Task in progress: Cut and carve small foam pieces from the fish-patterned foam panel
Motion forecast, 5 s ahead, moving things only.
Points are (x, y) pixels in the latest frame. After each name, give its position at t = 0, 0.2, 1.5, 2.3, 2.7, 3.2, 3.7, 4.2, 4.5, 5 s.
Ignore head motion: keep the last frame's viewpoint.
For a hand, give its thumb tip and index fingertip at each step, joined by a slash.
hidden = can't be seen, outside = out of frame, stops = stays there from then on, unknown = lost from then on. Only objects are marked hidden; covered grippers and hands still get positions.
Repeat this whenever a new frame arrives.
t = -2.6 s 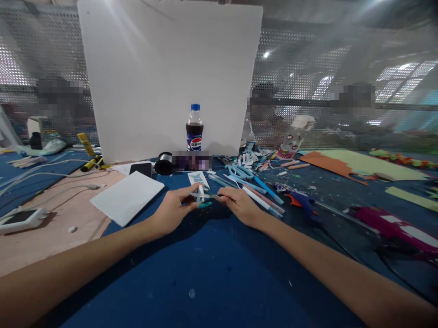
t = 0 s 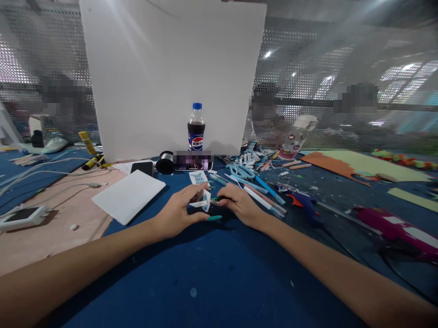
small white and blue foam piece: (206, 200) (206, 200) (204, 201) (202, 195) (205, 205) (202, 198) (202, 197) stops
green-handled knife: (211, 201) (210, 200) (208, 202) (209, 195) (209, 200) (210, 195) (218, 183) (210, 198) stops
left hand: (207, 213)/(210, 185) (208, 213)/(209, 183) (206, 213)/(209, 189) (204, 206)/(207, 184) (207, 217)/(211, 192) (205, 209)/(209, 187) (203, 207)/(200, 177) (206, 205)/(203, 185) stops
right hand: (222, 201)/(219, 204) (219, 202)/(218, 204) (218, 201)/(218, 204) (220, 196)/(220, 203) (218, 200)/(219, 205) (220, 194)/(221, 202) (226, 186)/(225, 197) (216, 195)/(222, 208) stops

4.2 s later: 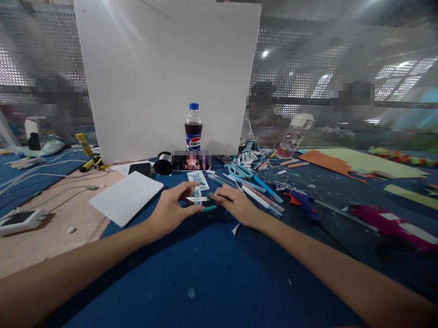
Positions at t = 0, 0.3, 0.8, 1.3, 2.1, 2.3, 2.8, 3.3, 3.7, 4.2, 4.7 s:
small white and blue foam piece: (197, 194) (197, 195) (198, 195) (198, 195) (198, 195) (199, 195) (198, 194) (198, 195) (198, 195) (200, 202) (199, 197)
left hand: (203, 205)/(201, 185) (203, 206)/(200, 186) (203, 207)/(202, 186) (202, 205)/(203, 186) (201, 208)/(203, 187) (201, 208)/(204, 187) (201, 206)/(202, 187) (202, 207)/(203, 187) (202, 207)/(203, 187) (203, 212)/(206, 192) (201, 208)/(203, 188)

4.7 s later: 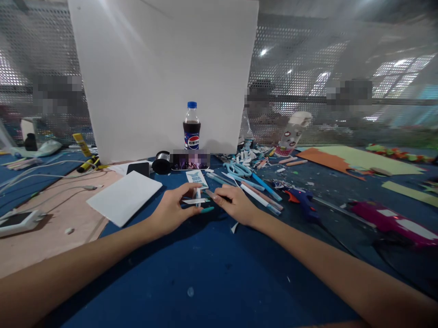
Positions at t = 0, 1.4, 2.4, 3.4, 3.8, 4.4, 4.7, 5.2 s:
left hand: (200, 207)/(202, 187) (205, 214)/(204, 193) (203, 212)/(202, 191) (205, 214)/(204, 193) (204, 213)/(204, 192) stops

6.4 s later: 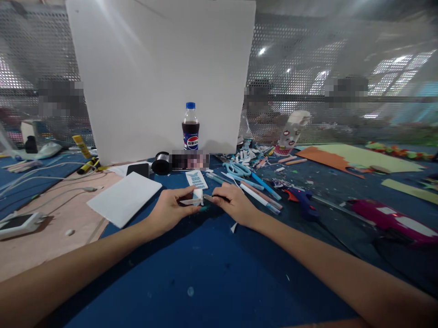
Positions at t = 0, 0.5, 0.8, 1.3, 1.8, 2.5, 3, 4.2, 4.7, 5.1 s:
green-handled knife: (204, 199) (205, 195) (205, 200) (206, 195) (206, 193) (205, 198) (206, 193) (206, 193) (220, 133) (216, 138)
left hand: (201, 208)/(202, 192) (201, 206)/(203, 190) (200, 210)/(203, 196) (200, 205)/(201, 188) (200, 205)/(202, 195) (199, 208)/(203, 192) (201, 205)/(201, 187) (201, 202)/(203, 197) (201, 199)/(199, 197) (201, 200)/(194, 202)
right hand: (210, 198)/(215, 205) (211, 194)/(218, 204) (210, 198)/(217, 206) (212, 192)/(222, 205) (212, 192)/(222, 204) (211, 195)/(219, 206) (212, 192)/(219, 204) (212, 192)/(221, 202) (205, 151)/(219, 146) (202, 153)/(216, 148)

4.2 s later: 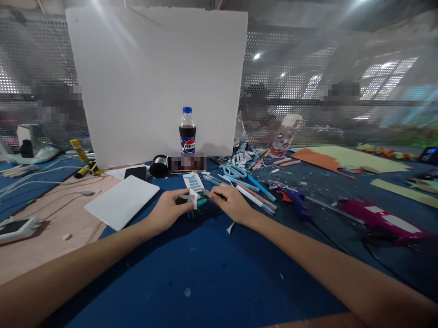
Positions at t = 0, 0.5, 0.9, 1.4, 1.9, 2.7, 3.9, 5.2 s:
green-handled knife: (203, 195) (215, 136) (212, 142) (207, 143) (208, 145) (209, 145) hidden (201, 192)
left hand: (197, 203)/(200, 199) (197, 201)/(195, 199) (198, 202)/(190, 204) (198, 202)/(192, 203) (198, 203)/(194, 205) (198, 204)/(191, 205) (197, 202)/(193, 201) (196, 203)/(193, 191)
right hand: (208, 194)/(217, 204) (202, 154)/(215, 149) (198, 156)/(212, 151) (195, 156)/(209, 153) stops

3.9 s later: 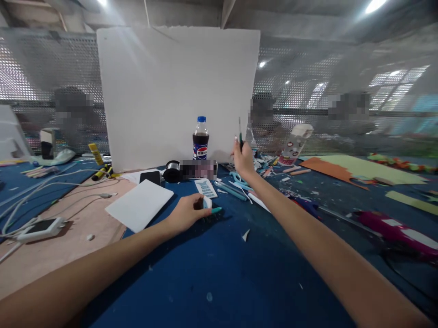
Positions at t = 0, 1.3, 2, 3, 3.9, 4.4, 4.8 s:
green-handled knife: hidden (217, 199) (218, 202) (217, 202) (216, 207) (213, 205) (212, 207)
left hand: (213, 210)/(207, 208) (212, 211)/(208, 198) (215, 213)/(207, 206) (215, 214)/(211, 206) (215, 216)/(216, 202) (214, 212)/(210, 200) (212, 212)/(212, 207)

